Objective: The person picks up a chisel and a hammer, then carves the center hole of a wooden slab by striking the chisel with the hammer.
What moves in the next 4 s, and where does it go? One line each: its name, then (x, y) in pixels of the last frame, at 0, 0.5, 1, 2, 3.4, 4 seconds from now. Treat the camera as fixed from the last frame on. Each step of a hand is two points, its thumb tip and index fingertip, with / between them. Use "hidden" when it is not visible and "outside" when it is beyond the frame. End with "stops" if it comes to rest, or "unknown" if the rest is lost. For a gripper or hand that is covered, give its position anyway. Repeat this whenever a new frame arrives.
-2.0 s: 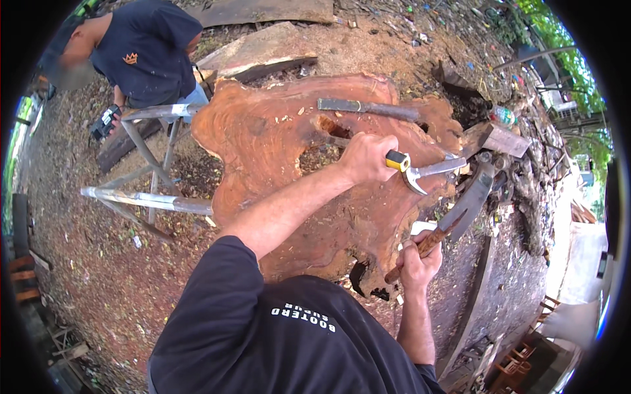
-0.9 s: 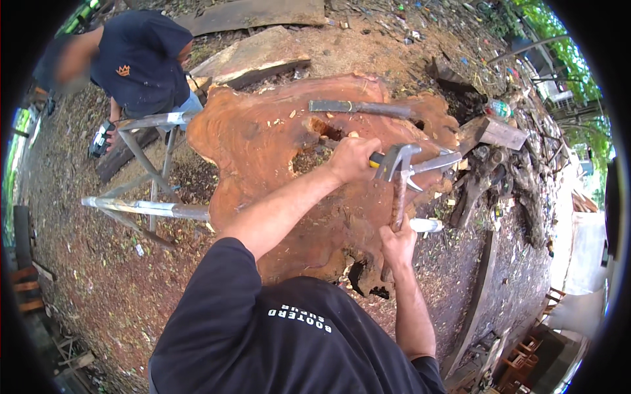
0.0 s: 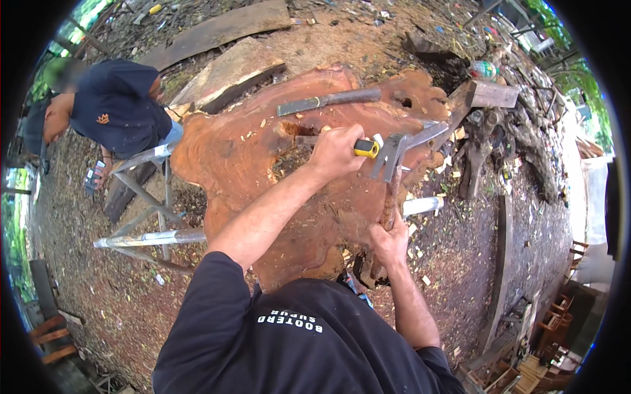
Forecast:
chisel with yellow and black handle: (340, 143) (335, 130) (337, 129) (322, 113) (272, 105) (275, 112)
claw hammer with brown wooden handle: (391, 198) (410, 196) (416, 177) (403, 164) (339, 81) (322, 117)
left hand: (365, 144)/(357, 138) (362, 120)/(348, 118) (363, 118)/(351, 114) (347, 105)/(333, 96) (285, 100)/(279, 90) (288, 103)/(280, 95)
right hand: (377, 221)/(377, 209) (393, 214)/(395, 210) (394, 195)/(398, 186) (390, 186)/(393, 181) (350, 129)/(365, 112) (339, 142)/(353, 130)

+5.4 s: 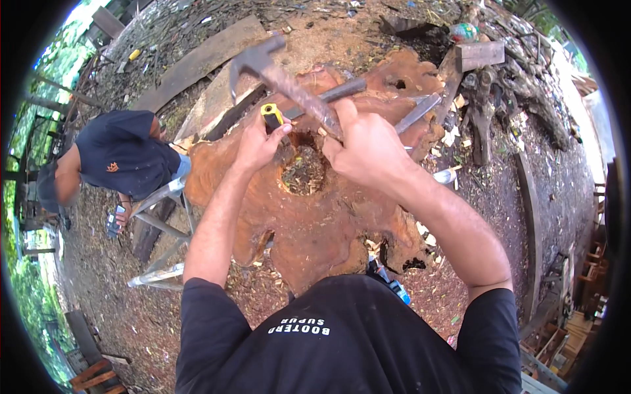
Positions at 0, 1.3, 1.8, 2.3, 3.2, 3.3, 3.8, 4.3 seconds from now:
chisel with yellow and black handle: (275, 128) (262, 114) (263, 118) (269, 116) (274, 122) (271, 120) (271, 121) (281, 95)
claw hammer with brown wooden handle: (315, 108) (399, 181) (375, 140) (302, 101) (304, 124) (301, 111) (308, 118) (405, 150)
left hand: (288, 122)/(281, 115) (270, 96)/(266, 98) (278, 103)/(273, 110) (284, 104)/(279, 108) (288, 106)/(282, 111) (288, 108)/(281, 111) (288, 108)/(284, 110) (302, 78)/(294, 78)
right hand: (335, 135)/(350, 119) (395, 203)/(398, 195) (382, 174)/(390, 155) (323, 121)/(335, 101) (328, 140)/(336, 124) (323, 132)/(335, 116) (331, 140)/(340, 121) (405, 180)/(410, 168)

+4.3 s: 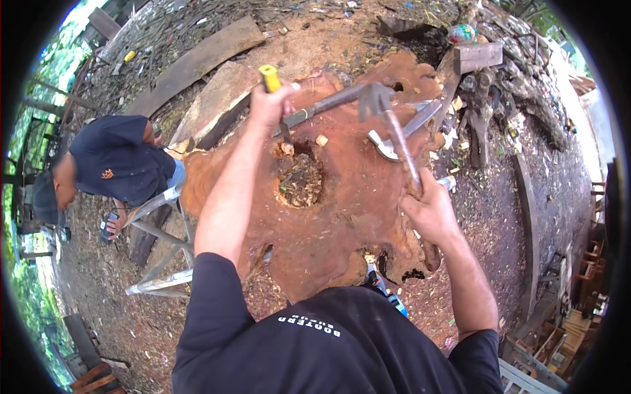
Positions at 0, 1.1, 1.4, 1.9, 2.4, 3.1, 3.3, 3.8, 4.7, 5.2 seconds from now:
chisel with yellow and black handle: (276, 102) (243, 118) (250, 117) (246, 116) (250, 112) (253, 113) (261, 113) (261, 117) (260, 112) (296, 109)
claw hammer with brown wooden handle: (406, 163) (399, 178) (400, 179) (330, 80) (264, 42) (289, 14) (285, 92) (292, 107) (290, 101) (369, 137)
left hand: (298, 84)/(290, 83) (257, 98)/(250, 109) (266, 101)/(258, 110) (263, 105)/(259, 112) (266, 102)/(261, 107) (268, 104)/(265, 105) (277, 104)/(273, 104) (278, 108)/(272, 111) (275, 103)/(269, 107) (301, 84)/(299, 95)
right hand: (406, 195)/(411, 180) (397, 209)/(399, 194) (398, 210)/(399, 199) (360, 126)/(363, 100) (285, 65)/(292, 48) (259, 33)/(272, 15) (311, 106)/(314, 87) (318, 120)/(322, 102) (302, 111)/(312, 92) (371, 156)/(375, 144)

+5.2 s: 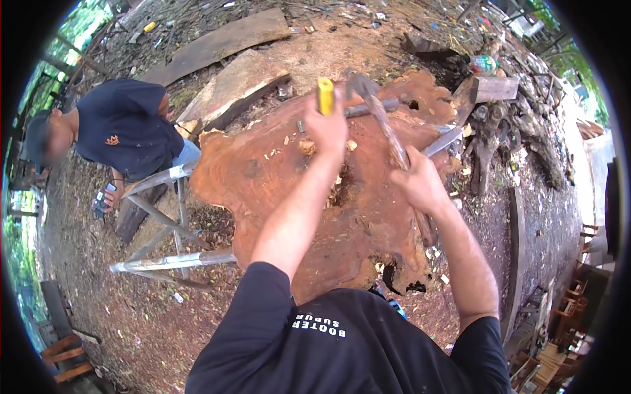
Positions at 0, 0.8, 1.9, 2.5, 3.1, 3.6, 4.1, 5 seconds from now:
chisel with yellow and black handle: (326, 111) (288, 163) (303, 170) (295, 104) (301, 112) (306, 113) (306, 117) (309, 121)
claw hammer with brown wooden handle: (396, 150) (416, 220) (408, 240) (406, 242) (440, 205) (505, 64) (414, 60) (368, 106)
left hand: (337, 88)/(331, 98) (308, 162)/(302, 145) (319, 169)/(310, 153) (313, 89)/(307, 94) (325, 101)/(311, 114) (330, 100)/(317, 117) (328, 106)/(317, 122) (330, 112)/(321, 127)
right hand: (397, 168)/(400, 157) (414, 242)/(412, 232) (406, 257)/(404, 245) (404, 262)/(408, 249) (441, 237)/(440, 227) (490, 72)/(480, 56) (415, 88)/(415, 72) (385, 132)/(391, 119)

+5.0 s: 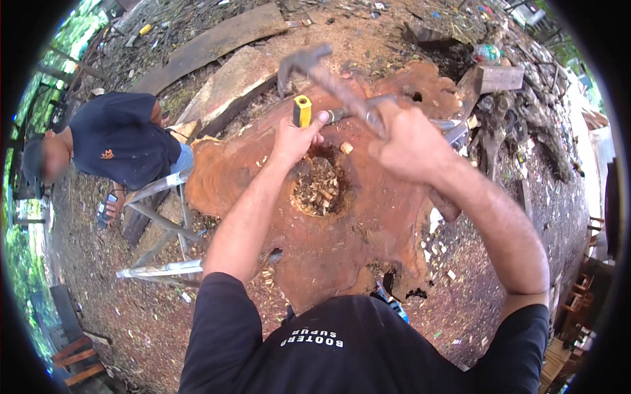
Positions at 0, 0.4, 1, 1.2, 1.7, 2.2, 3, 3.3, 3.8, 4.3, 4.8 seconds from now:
chisel with yellow and black handle: (303, 124) (300, 126) (302, 127) (297, 129) (298, 129) (298, 118) (295, 122) (293, 107) (312, 114) (295, 123) (343, 101)
claw hammer with brown wooden handle: (362, 110) (348, 132) (360, 129) (438, 67) (395, 164) (410, 224) (395, 244) (394, 242) (395, 236) stops
left hand: (325, 114)/(317, 130) (323, 114)/(314, 127) (325, 117)/(320, 128) (320, 118)/(316, 129) (322, 115)/(313, 123) (318, 78)/(311, 101) (313, 80)/(305, 100) (316, 65)/(308, 83) (339, 83)/(324, 97) (307, 80)/(302, 98) (374, 65)/(357, 85)
right hand: (381, 139)/(388, 122) (372, 155)/(375, 139) (378, 153)/(385, 134) (416, 86)/(428, 73) (400, 197)/(408, 181) (406, 255)/(408, 244) (395, 265)/(403, 256) (394, 263)/(402, 253) (396, 257)/(403, 244) (392, 252)/(399, 241) (395, 257)/(401, 242)

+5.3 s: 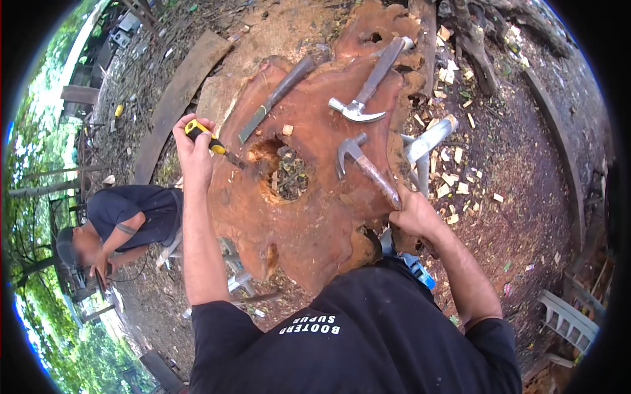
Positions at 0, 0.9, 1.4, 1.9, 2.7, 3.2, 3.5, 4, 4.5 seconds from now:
chisel with yellow and black handle: (213, 144) (222, 148) (221, 152) (229, 155) (231, 146) (238, 141) (242, 142) (241, 138) (226, 128)
claw hammer with brown wooden handle: (385, 187) (386, 184) (370, 150) (235, 154) (175, 107) (215, 126) (260, 149) (225, 113) (318, 121)
left hand: (208, 127)/(196, 113) (226, 126)/(221, 133) (228, 128)/(224, 136) (234, 125)/(233, 131) (238, 126)/(234, 136) (245, 121)/(240, 128) (253, 119)/(247, 124) (251, 120)/(245, 126) (220, 101)/(225, 113)
right hand: (396, 210)/(399, 192) (398, 209)/(402, 191) (382, 185)/(382, 166) (267, 154)/(263, 130) (219, 130)/(214, 103) (252, 147)/(252, 119) (288, 159)/(289, 139) (261, 153)/(264, 129) (328, 150)/(338, 128)

